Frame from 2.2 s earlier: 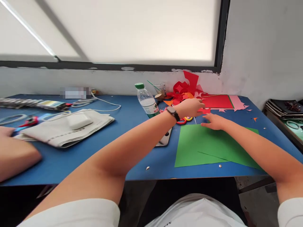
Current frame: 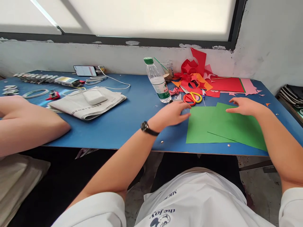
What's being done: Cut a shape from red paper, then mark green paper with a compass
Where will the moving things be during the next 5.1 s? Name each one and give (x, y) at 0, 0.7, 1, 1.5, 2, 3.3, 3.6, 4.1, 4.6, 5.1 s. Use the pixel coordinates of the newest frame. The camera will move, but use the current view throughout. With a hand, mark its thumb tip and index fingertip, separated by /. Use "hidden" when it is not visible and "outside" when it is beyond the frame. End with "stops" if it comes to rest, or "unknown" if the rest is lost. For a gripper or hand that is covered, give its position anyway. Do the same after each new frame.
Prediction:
green paper sheets: (223, 126) (223, 126) (223, 126) (223, 126) (223, 126) (223, 126) (223, 126) (224, 121) (215, 121) (214, 121)
left hand: (191, 115)/(191, 110) (197, 142)/(196, 128) (197, 141)/(195, 129) (197, 141)/(195, 130) (197, 141)/(195, 130) (196, 141)/(194, 130) (196, 141)/(194, 130) (196, 140)/(193, 125) (190, 137)/(193, 134) (191, 137)/(192, 139)
right hand: (227, 110)/(230, 103) (242, 119)/(249, 111) (250, 113)/(258, 113) (253, 111)/(261, 110) (256, 110)/(267, 110) (234, 137)/(232, 126) (231, 138)/(232, 127) (224, 133)/(222, 133) (216, 139)/(213, 140) (215, 140)/(213, 139)

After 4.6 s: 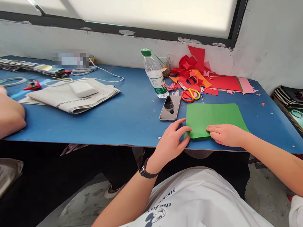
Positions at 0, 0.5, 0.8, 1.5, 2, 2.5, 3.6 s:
green paper sheets: (214, 119) (214, 119) (214, 119) (214, 133) (211, 111) (203, 88) (207, 94)
left hand: (188, 135)/(191, 132) (189, 135)/(189, 137) (192, 136)/(190, 137) (184, 126)/(181, 119) (182, 114)/(187, 105) (188, 88)/(179, 78) (191, 93)/(187, 88)
right hand: (214, 137)/(211, 138) (212, 138)/(211, 137) (213, 137)/(208, 137) (215, 155)/(207, 153) (236, 112)/(246, 100) (235, 92)/(237, 92) (229, 97)/(232, 93)

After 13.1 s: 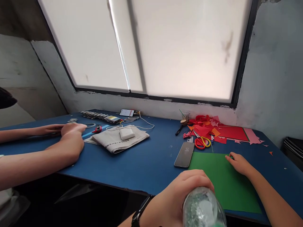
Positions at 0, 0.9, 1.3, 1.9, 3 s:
clear plastic water bottle: (204, 210) (200, 143) (202, 146) (210, 150) (213, 152)
green bottle cap: (231, 156) (234, 153) (235, 154) (233, 148) (225, 146)
left hand: outside/(211, 193) (209, 150)/(205, 143) (211, 153)/(207, 146) (214, 163)/(210, 149) (214, 163)/(213, 149)
right hand: (226, 156)/(231, 161) (232, 154)/(231, 155) (231, 155)/(231, 155) (230, 151)/(230, 147) (221, 152)/(221, 146)

